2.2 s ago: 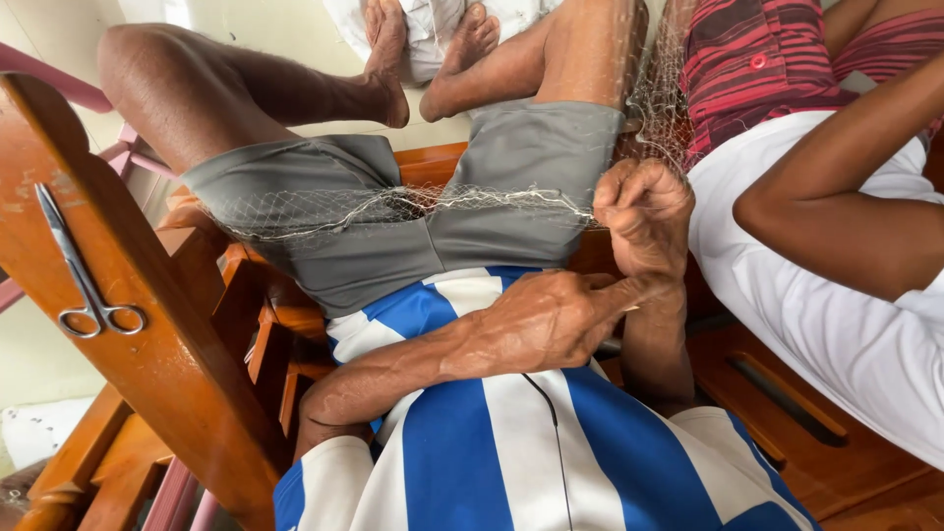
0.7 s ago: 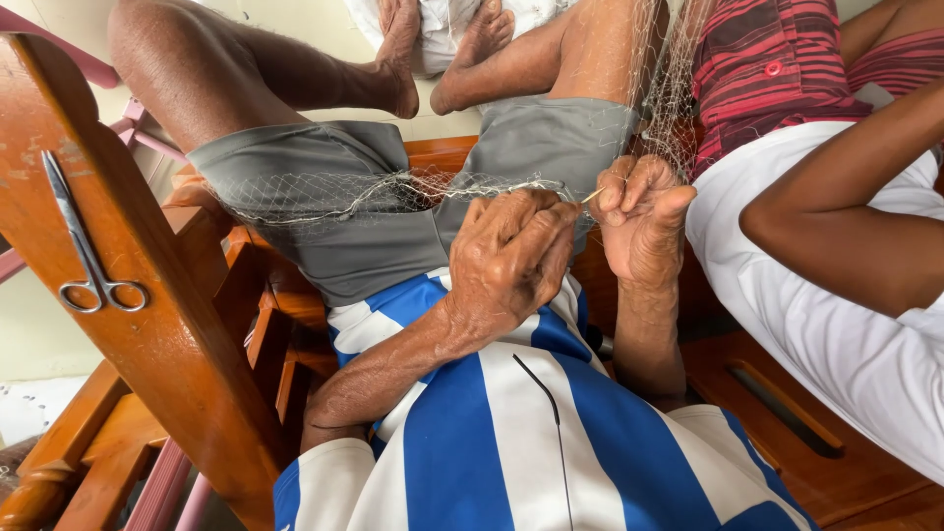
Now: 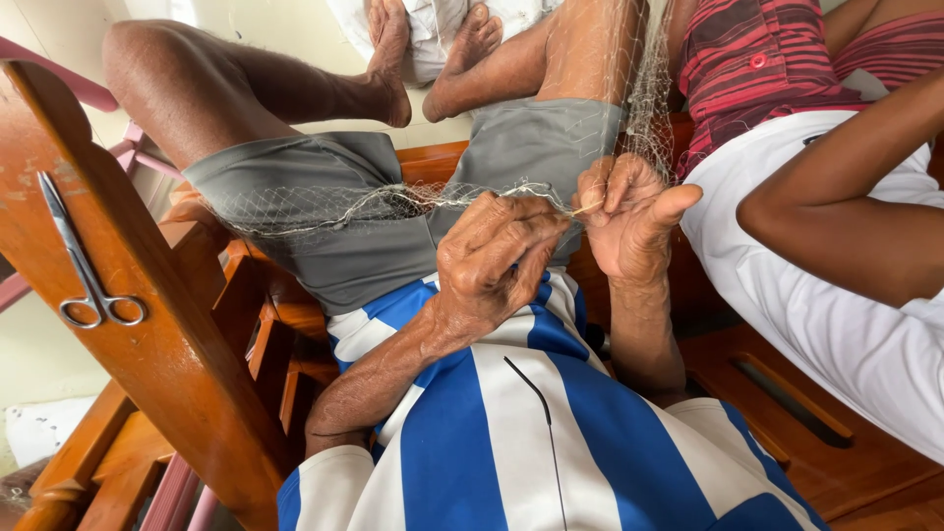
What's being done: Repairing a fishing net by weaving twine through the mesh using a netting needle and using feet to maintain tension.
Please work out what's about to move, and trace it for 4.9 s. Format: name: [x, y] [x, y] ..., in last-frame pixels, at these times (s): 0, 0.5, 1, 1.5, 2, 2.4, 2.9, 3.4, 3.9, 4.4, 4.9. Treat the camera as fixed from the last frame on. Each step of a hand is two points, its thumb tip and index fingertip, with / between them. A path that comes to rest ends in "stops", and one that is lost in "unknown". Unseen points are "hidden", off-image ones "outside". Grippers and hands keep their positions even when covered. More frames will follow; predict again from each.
wooden netting needle: [572, 214] [617, 202] [472, 84] hidden hidden hidden [407, 300] [409, 211] [412, 101] [493, 94] [497, 97]
thin white fishing net: [558, 201] [633, 144] [575, 206] [572, 202] [576, 208] [567, 204] [533, 176] [537, 193] [532, 193] [541, 198] [542, 196]
left hand: [561, 228]/[568, 231] [614, 210]/[628, 185] [471, 102]/[476, 96] [471, 182]/[491, 195] outside/[449, 24] [473, 201]/[494, 203] [435, 304]/[454, 304] [397, 280]/[408, 279] [406, 58]/[429, 50] [489, 13]/[456, 49] [487, 19]/[455, 46]
right hand: [701, 202]/[613, 209] [696, 195]/[604, 205] [645, 184]/[636, 205] [638, 184]/[635, 199] [625, 201]/[636, 196] [591, 203]/[612, 188] [578, 134]/[571, 143] [567, 172]/[564, 147] [550, 205]/[553, 174] [560, 207]/[570, 151] [558, 204]/[572, 152]

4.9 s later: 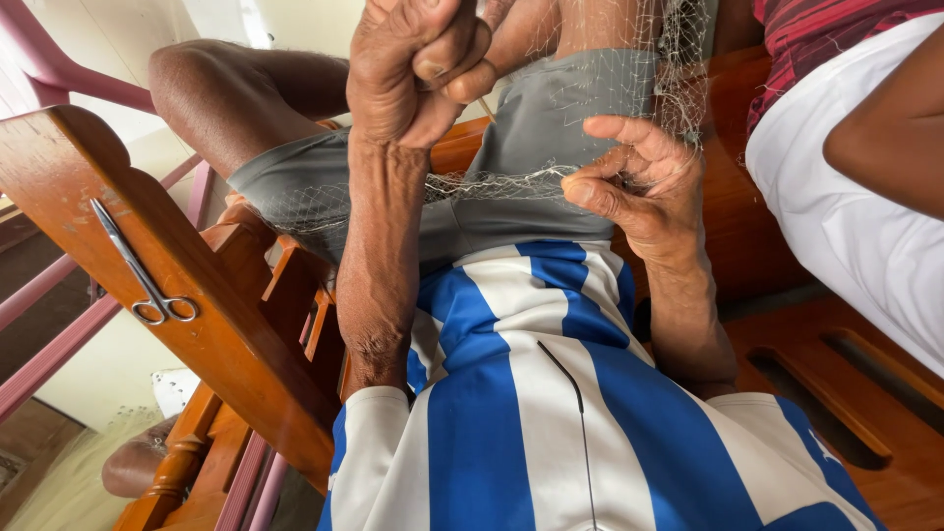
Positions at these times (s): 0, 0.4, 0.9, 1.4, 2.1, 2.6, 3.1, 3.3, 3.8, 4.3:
wooden netting needle: [475, 86] [516, 260] [601, 298] [529, 234] [518, 181] [529, 177] [529, 172] [530, 170] [565, 182] [563, 172]
thin white fishing net: [555, 178] [540, 177] [534, 173] [547, 171] [581, 185] [576, 181] [607, 190] [611, 191] [599, 164] [594, 150]
left hand: [451, 3]/[423, 37] [556, 289]/[584, 281] [627, 325]/[647, 331] [565, 254]/[593, 226] [520, 183]/[550, 169] [533, 183]/[554, 168] [542, 180]/[560, 174] [538, 176]/[562, 176] [542, 167]/[568, 175] [535, 162]/[527, 103]
right hand: [571, 186]/[587, 127] [557, 196]/[572, 133] [544, 205]/[567, 129] [638, 138]/[586, 137] [673, 148]/[593, 155] [661, 160]/[571, 152] [704, 232]/[567, 139] [710, 248]/[562, 141] [695, 130]/[560, 132] [667, 112]/[557, 113]

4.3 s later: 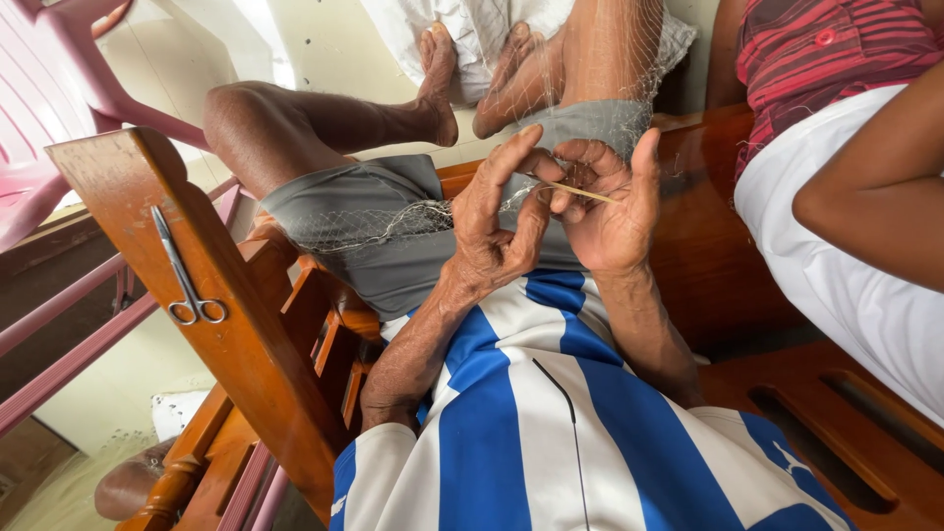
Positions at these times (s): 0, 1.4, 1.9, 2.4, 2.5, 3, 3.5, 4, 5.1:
wooden netting needle: [563, 187] hidden hidden hidden hidden [423, 248] [511, 195] [607, 136] [617, 68]
thin white fishing net: [593, 177] [546, 199] [544, 202] [568, 204] [575, 203] [583, 208] [626, 192] [633, 199] [635, 201]
left hand: [539, 179]/[533, 127] [435, 339]/[489, 346] [519, 305]/[534, 284] [521, 338]/[543, 331] [503, 339]/[522, 333] [479, 259]/[498, 246] [554, 134]/[567, 123] [631, 195]/[641, 180] [677, 122]/[685, 98]
right hand: [657, 145]/[560, 144] [609, 208]/[592, 158] [597, 210]/[592, 161] [615, 200]/[608, 155] [620, 200]/[604, 156] [624, 201]/[617, 203] [689, 174]/[680, 179] [704, 166]/[678, 152] [727, 173]/[713, 135]

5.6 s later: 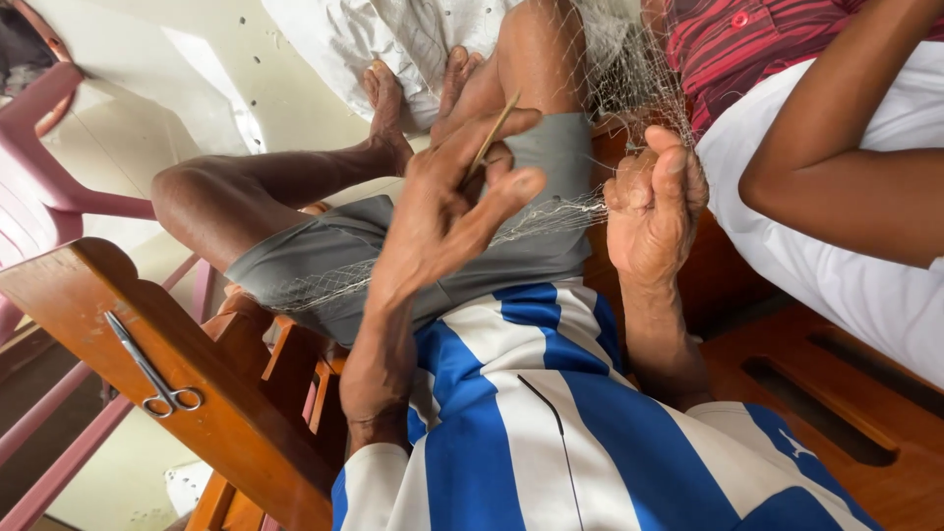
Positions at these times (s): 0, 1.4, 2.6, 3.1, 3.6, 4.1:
wooden netting needle: [488, 142] [529, 161] hidden [543, 224] [535, 276] hidden
thin white fishing net: [590, 211] [581, 223] [586, 223] [583, 219] [571, 239] [582, 223]
left hand: [533, 179]/[533, 126] [514, 170]/[545, 143] [587, 202]/[583, 210] [548, 264]/[577, 244] [520, 318]/[550, 304] [394, 342]/[438, 316]
right hand: [674, 159]/[653, 128] [657, 174]/[633, 153] [641, 155]/[630, 189] [633, 165]/[609, 167] [639, 163]/[618, 173] [661, 154]/[636, 152]

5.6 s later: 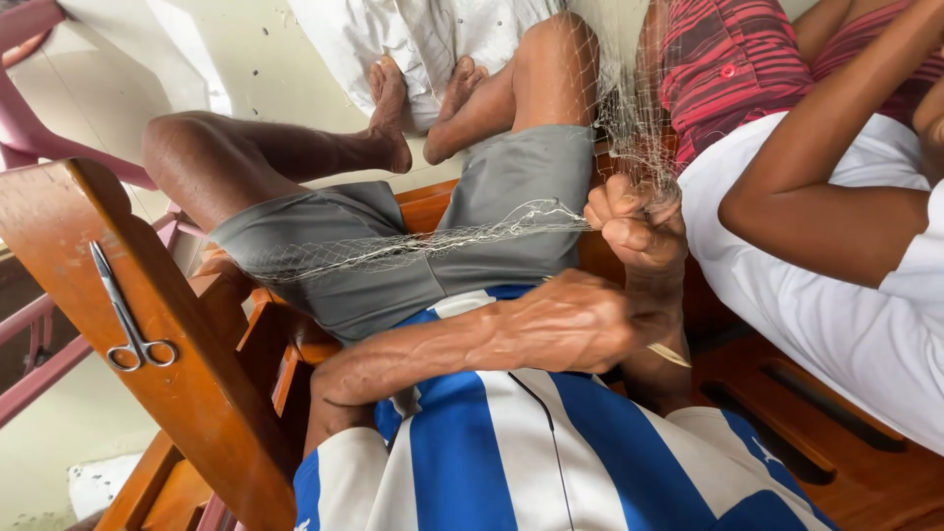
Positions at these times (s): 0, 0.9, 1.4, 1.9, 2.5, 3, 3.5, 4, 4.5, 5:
wooden netting needle: [634, 336] [566, 113] [571, 114] [600, 168] [609, 216] [583, 254] [563, 284] [562, 302] [567, 312] [550, 298]
thin white fishing net: [572, 220] [568, 236] [563, 236] [566, 241] [575, 218] [565, 221] [570, 225] [584, 222] [585, 226] [594, 222]
left hand: [640, 333]/[641, 333] [608, 146]/[608, 135] [591, 139]/[603, 124] [592, 201]/[613, 178] [617, 250]/[632, 220] [533, 260]/[545, 222] [556, 280]/[578, 257] [558, 292]/[577, 278] [562, 300]/[579, 290] [552, 283]/[570, 270]
right hand: [605, 236]/[621, 201] [650, 187]/[634, 190] [639, 191]/[622, 195] [627, 193]/[605, 196] [633, 173]/[623, 192] [608, 184]/[595, 180] [644, 178]/[616, 159] [660, 172]/[632, 162] [662, 177]/[635, 169] [667, 172]/[643, 160]

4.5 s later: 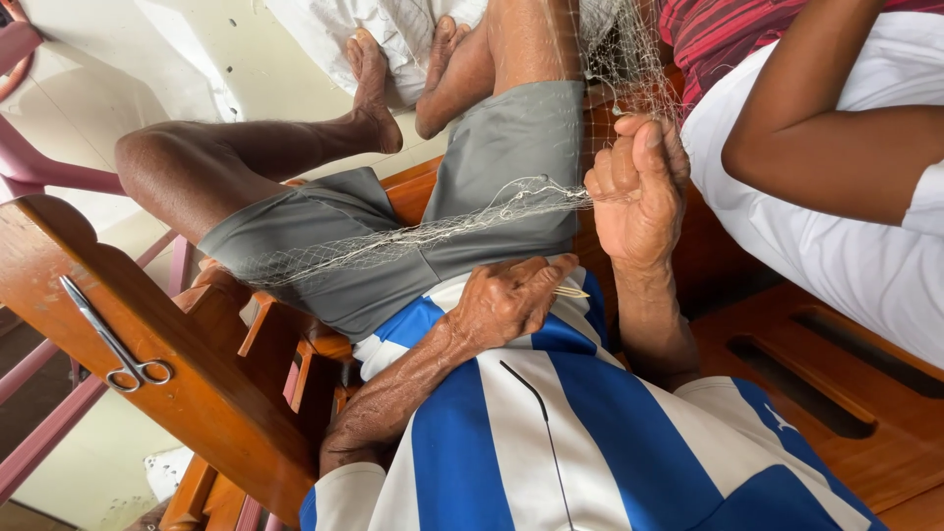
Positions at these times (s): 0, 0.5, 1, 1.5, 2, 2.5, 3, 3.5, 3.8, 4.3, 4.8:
wooden netting needle: [561, 291] [539, 279] [540, 285] [543, 283] [617, 301] [540, 195] [549, 176] [590, 169] [568, 159] [580, 144] [387, 147]
thin white fishing net: [572, 196] [582, 191] [576, 195] [575, 201] [554, 200] [557, 221] [545, 237] [581, 98] [570, 66] [570, 72] [551, 189]
left hand: [554, 279]/[572, 265] [539, 262]/[558, 247] [541, 267]/[562, 247] [542, 269]/[560, 250] [617, 307]/[611, 296] [527, 197]/[538, 162] [539, 179]/[540, 153] [584, 186]/[611, 118] [582, 166]/[585, 80] [577, 149]/[603, 109] [376, 156]/[395, 115]
right hand: [652, 132]/[622, 127] [658, 126]/[630, 115] [623, 161]/[614, 138] [630, 163]/[619, 153] [589, 217]/[583, 189] [620, 168]/[606, 177] [601, 170]/[592, 189] [593, 175]/[583, 173] [597, 166]/[584, 158] [600, 165]/[575, 117] [611, 131]/[617, 161]

